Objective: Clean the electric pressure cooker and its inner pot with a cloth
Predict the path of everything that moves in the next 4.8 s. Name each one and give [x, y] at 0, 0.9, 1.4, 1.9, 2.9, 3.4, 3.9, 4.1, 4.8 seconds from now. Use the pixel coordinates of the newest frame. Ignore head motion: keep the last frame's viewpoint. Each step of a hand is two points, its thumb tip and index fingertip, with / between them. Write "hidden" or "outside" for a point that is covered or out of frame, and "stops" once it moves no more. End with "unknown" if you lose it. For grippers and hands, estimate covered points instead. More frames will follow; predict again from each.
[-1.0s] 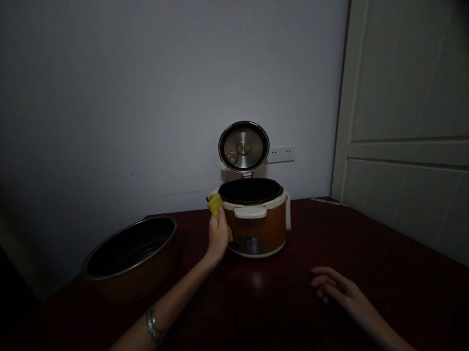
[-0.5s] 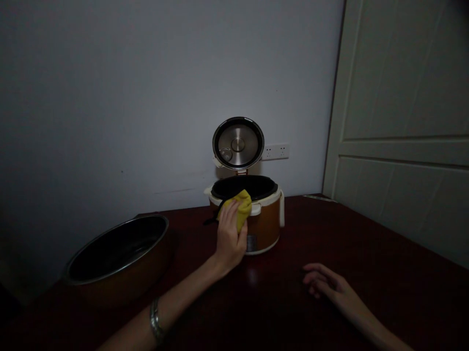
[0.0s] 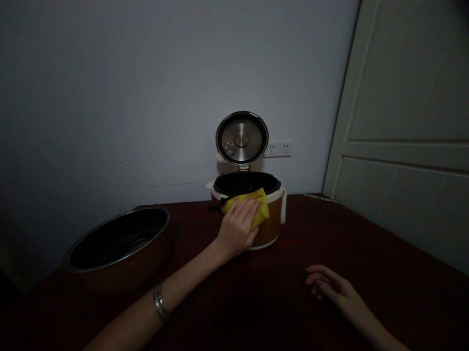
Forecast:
yellow and black cloth: [253, 206] [276, 231] [255, 225] [267, 234] [215, 216] [219, 207] [213, 184] [227, 192] [251, 198]
left hand: [256, 225]/[260, 201] [277, 243]/[286, 232] [264, 247]/[270, 229] [267, 249]/[281, 242] [220, 215]/[217, 203] [231, 206]/[220, 191] [212, 187]/[216, 179] [231, 200]/[231, 187] [268, 214]/[273, 201]
right hand: [312, 279]/[306, 272] [315, 281]/[309, 275] [313, 282]/[307, 274] [317, 280]/[311, 279] [311, 287]/[304, 287] [310, 286]/[303, 287] [310, 285]/[304, 287] [310, 286]/[304, 287] [311, 290]/[305, 288]

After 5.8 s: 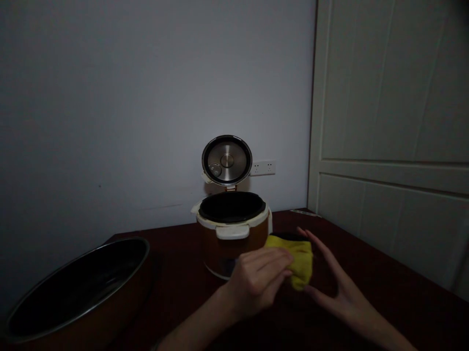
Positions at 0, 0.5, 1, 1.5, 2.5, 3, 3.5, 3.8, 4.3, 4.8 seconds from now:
yellow and black cloth: [293, 258] [288, 220] [273, 215] [262, 259] [222, 277] [288, 247] [277, 255] [269, 265] [250, 314] [239, 307]
left hand: [285, 274]/[300, 260] [218, 213]/[224, 204] [194, 208]/[199, 219] [196, 209]/[200, 216] [195, 209]/[199, 218] [196, 209]/[200, 218] [196, 210]/[200, 218] [195, 211]/[201, 217] [195, 210]/[201, 216] [195, 206]/[187, 206]
right hand: [304, 284]/[302, 238] [294, 217]/[295, 216] [268, 223]/[273, 209] [269, 286]/[254, 265] [232, 295]/[225, 290] [292, 262]/[288, 260] [273, 256]/[274, 251] [266, 266]/[267, 262] [246, 305]/[238, 301] [254, 297]/[241, 288]

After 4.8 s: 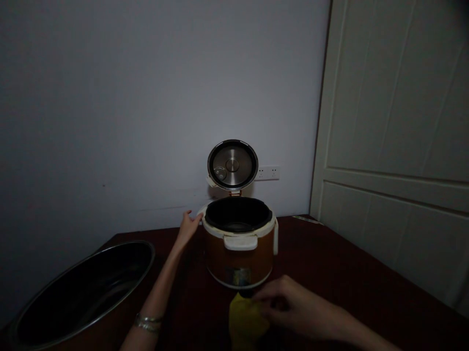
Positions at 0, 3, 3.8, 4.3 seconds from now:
yellow and black cloth: [247, 320] [246, 291] stops
left hand: [201, 211]/[192, 210] [206, 182]/[209, 183] [204, 208]/[202, 189] [204, 215]/[204, 192]
right hand: [264, 313]/[250, 301] [267, 184]/[262, 186] [271, 207]/[264, 192] [273, 212]/[265, 192]

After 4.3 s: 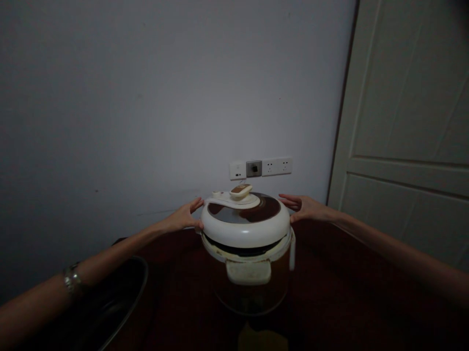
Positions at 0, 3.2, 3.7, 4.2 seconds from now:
orange and white electric pressure cooker: [246, 249] [244, 245] [237, 243] [235, 237]
left hand: [203, 226]/[203, 195] [253, 183]/[245, 201] [213, 185]/[206, 207] [196, 194]/[192, 218]

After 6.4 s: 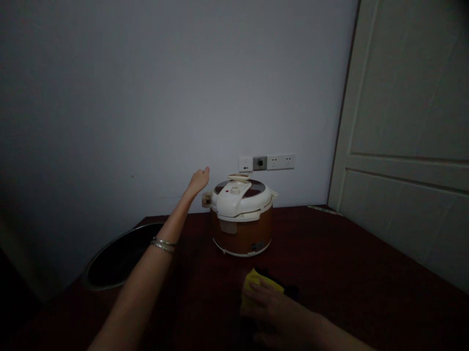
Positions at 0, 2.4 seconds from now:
yellow and black cloth: [262, 288] [272, 201]
right hand: [260, 346]/[239, 313] [265, 211]/[272, 196]

